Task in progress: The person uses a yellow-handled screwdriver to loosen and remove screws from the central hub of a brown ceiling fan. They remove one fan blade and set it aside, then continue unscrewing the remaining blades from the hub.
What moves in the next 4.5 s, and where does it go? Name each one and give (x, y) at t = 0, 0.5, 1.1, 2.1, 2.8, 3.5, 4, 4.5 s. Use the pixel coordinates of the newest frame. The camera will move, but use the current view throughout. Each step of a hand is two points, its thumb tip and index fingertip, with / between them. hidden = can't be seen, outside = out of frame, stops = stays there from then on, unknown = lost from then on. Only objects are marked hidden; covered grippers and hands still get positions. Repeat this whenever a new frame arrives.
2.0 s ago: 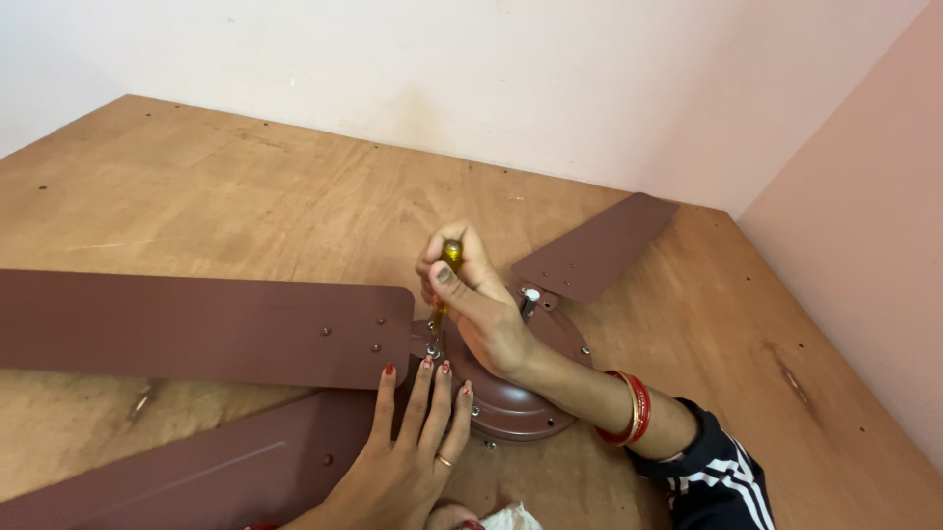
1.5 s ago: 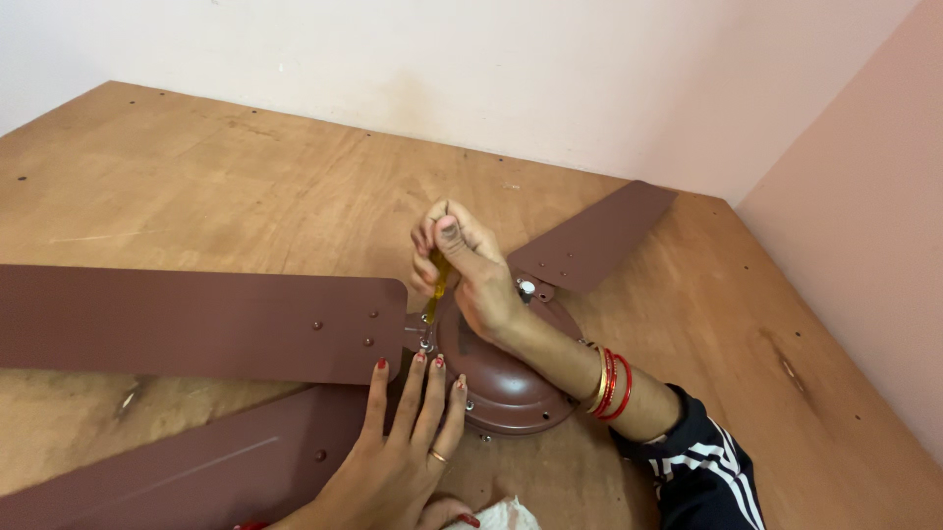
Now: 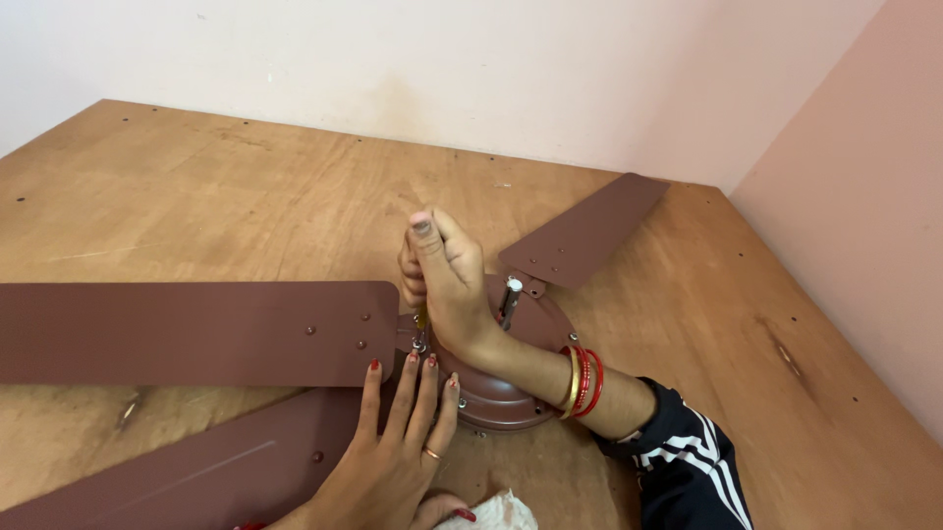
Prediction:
yellow-handled screwdriver: (421, 302) (424, 296) (428, 289) (424, 290) (424, 296) (433, 299) (441, 298) (427, 303)
right hand: (424, 223)/(421, 259) (415, 250)/(412, 279) (414, 222)/(405, 249) (407, 202)/(407, 234) (398, 262)/(393, 198) (422, 284)/(437, 277) (429, 284)/(452, 279) (435, 295)/(417, 289)

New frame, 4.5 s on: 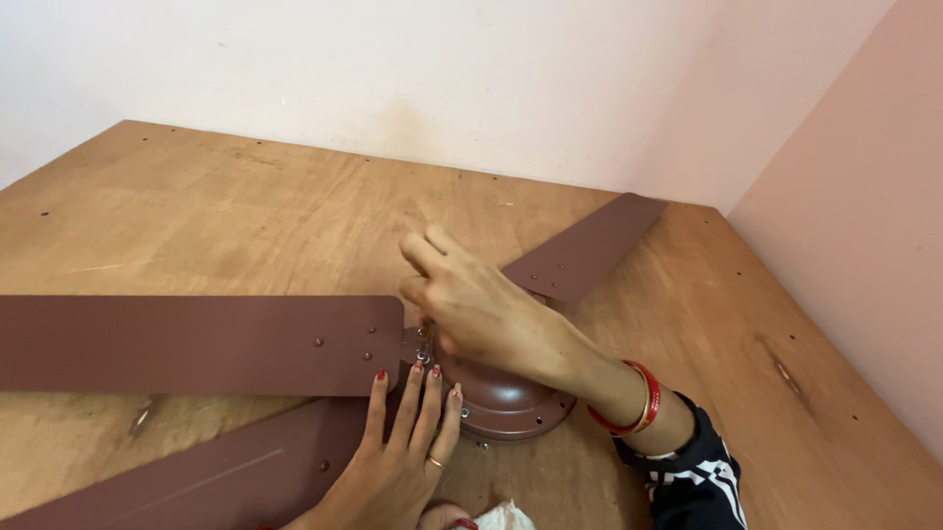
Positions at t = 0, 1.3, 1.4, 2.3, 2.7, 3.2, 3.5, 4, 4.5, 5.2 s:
right hand: (437, 305)/(421, 299) (438, 308)/(434, 305) (439, 318)/(428, 317) (427, 332)/(436, 315) (440, 331)/(420, 324) (427, 336)/(412, 329) (417, 287)/(403, 272) (446, 220)/(454, 277) (401, 227)/(424, 267) (420, 221)/(420, 246)

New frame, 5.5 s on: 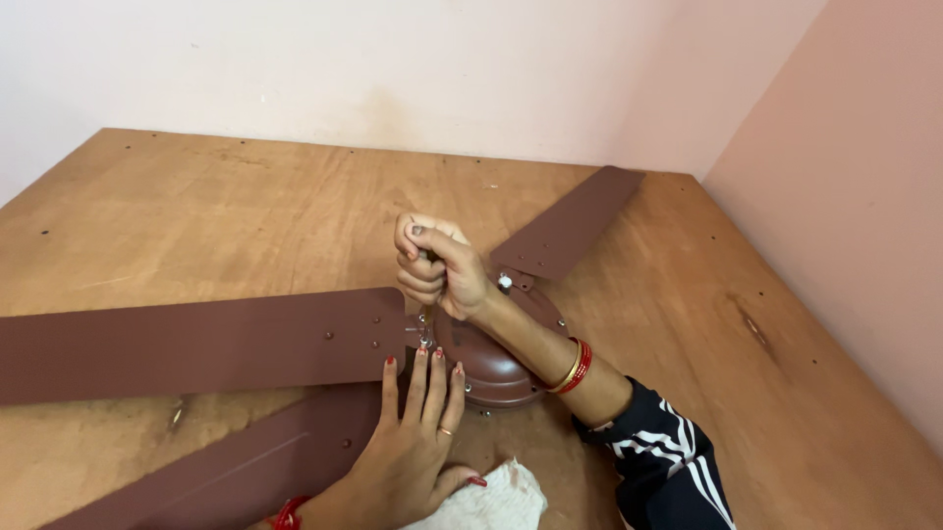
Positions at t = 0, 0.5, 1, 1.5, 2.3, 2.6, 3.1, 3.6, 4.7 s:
yellow-handled screwdriver: (426, 291) (427, 293) (423, 299) (436, 309) hidden hidden hidden (442, 302) (503, 263)
left hand: (483, 477)/(453, 371) (480, 479)/(449, 373) (477, 483)/(449, 375) (478, 481)/(450, 374) (481, 482)/(453, 374) (480, 484)/(453, 376) (483, 482)/(454, 375) (481, 476)/(453, 374) (386, 395)/(377, 264)
right hand: (415, 227)/(421, 252) (415, 244)/(414, 251) (410, 264)/(403, 270) (439, 329)/(466, 311) (455, 325)/(455, 316) (441, 328)/(447, 323) (451, 326)/(467, 320) (441, 318)/(459, 302) (480, 287)/(492, 282)

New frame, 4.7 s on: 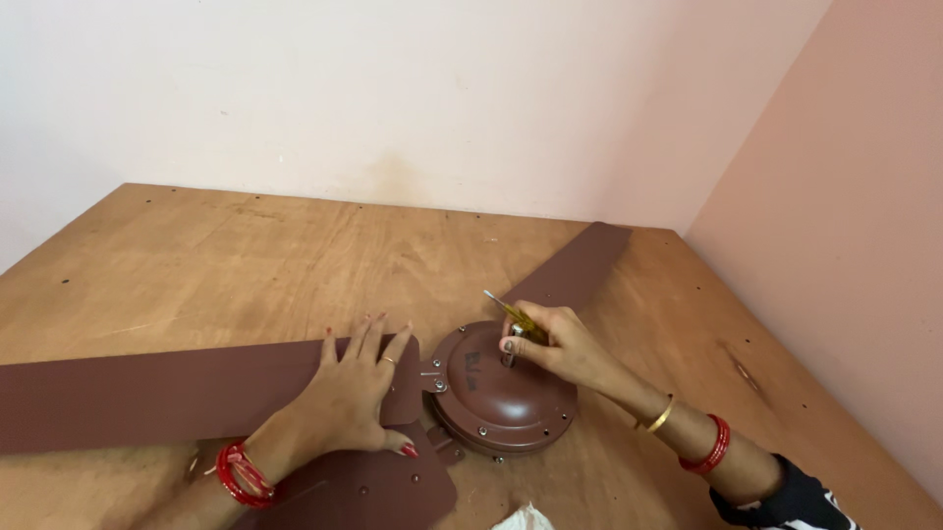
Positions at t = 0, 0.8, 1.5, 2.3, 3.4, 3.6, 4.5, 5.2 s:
yellow-handled screwdriver: (522, 319) (521, 330) (554, 367) (541, 506) (603, 443) (625, 423) (593, 356) (487, 357)
brown ceiling fan: (502, 384) (507, 390) (509, 390) (494, 378) (514, 400) stops
small silver screw: (498, 458) hidden hidden (499, 447) (563, 412) (580, 395) (581, 350) (581, 350)
left hand: (410, 452)/(402, 322) (409, 443)/(392, 335) (409, 439)/(393, 335) (396, 426)/(383, 324) (425, 479)/(397, 358) (426, 499)/(394, 372) (450, 493)/(407, 372) (459, 500)/(461, 449)
right hand: (501, 343)/(512, 338) (522, 343)/(512, 335) (530, 390)/(528, 340) (531, 472)/(509, 457) (563, 436)/(561, 418) (580, 420)/(578, 402) (610, 375)/(578, 334) (477, 354)/(481, 346)

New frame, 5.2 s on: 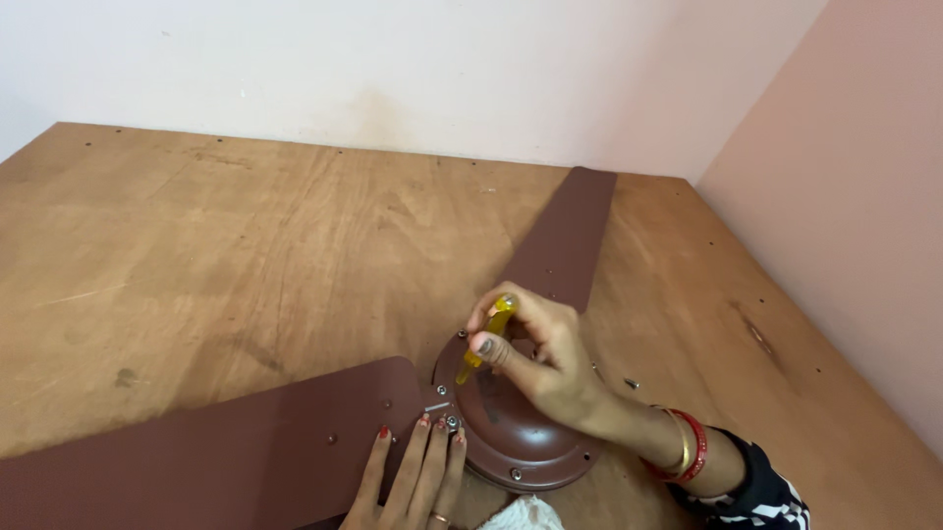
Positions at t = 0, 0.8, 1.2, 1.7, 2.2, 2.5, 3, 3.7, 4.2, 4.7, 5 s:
yellow-handled screwdriver: (483, 342) (470, 357) (462, 367) (461, 371) (460, 361) (458, 362) (459, 358) (460, 370) (469, 377) (460, 374) (455, 376)
left hand: (447, 486)/(450, 430) (452, 487)/(454, 434) (449, 482)/(452, 433) (465, 495)/(453, 434) (461, 494)/(453, 438) (460, 489)/(452, 436) (450, 482)/(454, 437) (470, 500)/(453, 436) (475, 511)/(454, 435) stops
right hand: (472, 339)/(476, 327) (454, 353)/(462, 347) (441, 378)/(454, 358) (445, 390)/(453, 372) (447, 374)/(450, 357) (448, 368)/(448, 364) (455, 362)/(444, 330) (470, 342)/(458, 365) (485, 337)/(490, 373) (463, 303)/(485, 347) (455, 305)/(480, 345)

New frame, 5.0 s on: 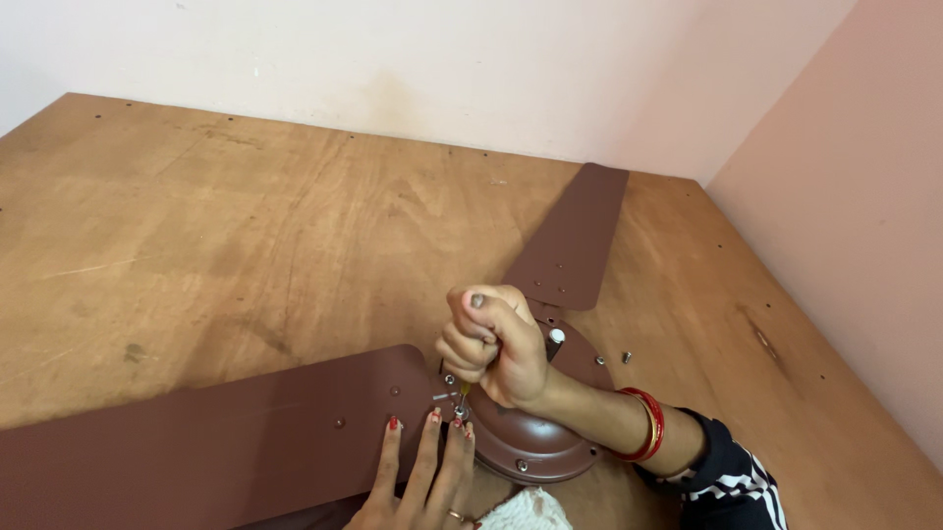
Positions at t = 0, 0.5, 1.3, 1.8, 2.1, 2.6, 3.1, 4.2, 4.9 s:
yellow-handled screwdriver: (470, 368) (469, 370) (467, 373) (477, 357) (490, 359) (477, 357) (472, 359) (480, 363) (478, 366)
right hand: (473, 297)/(496, 338) (461, 332)/(498, 363) (448, 357)/(455, 366) (460, 365)/(482, 337) (477, 386)/(492, 352) (465, 382)/(482, 362) (473, 372)/(475, 364) (458, 402)/(446, 368) (468, 380)/(462, 360)

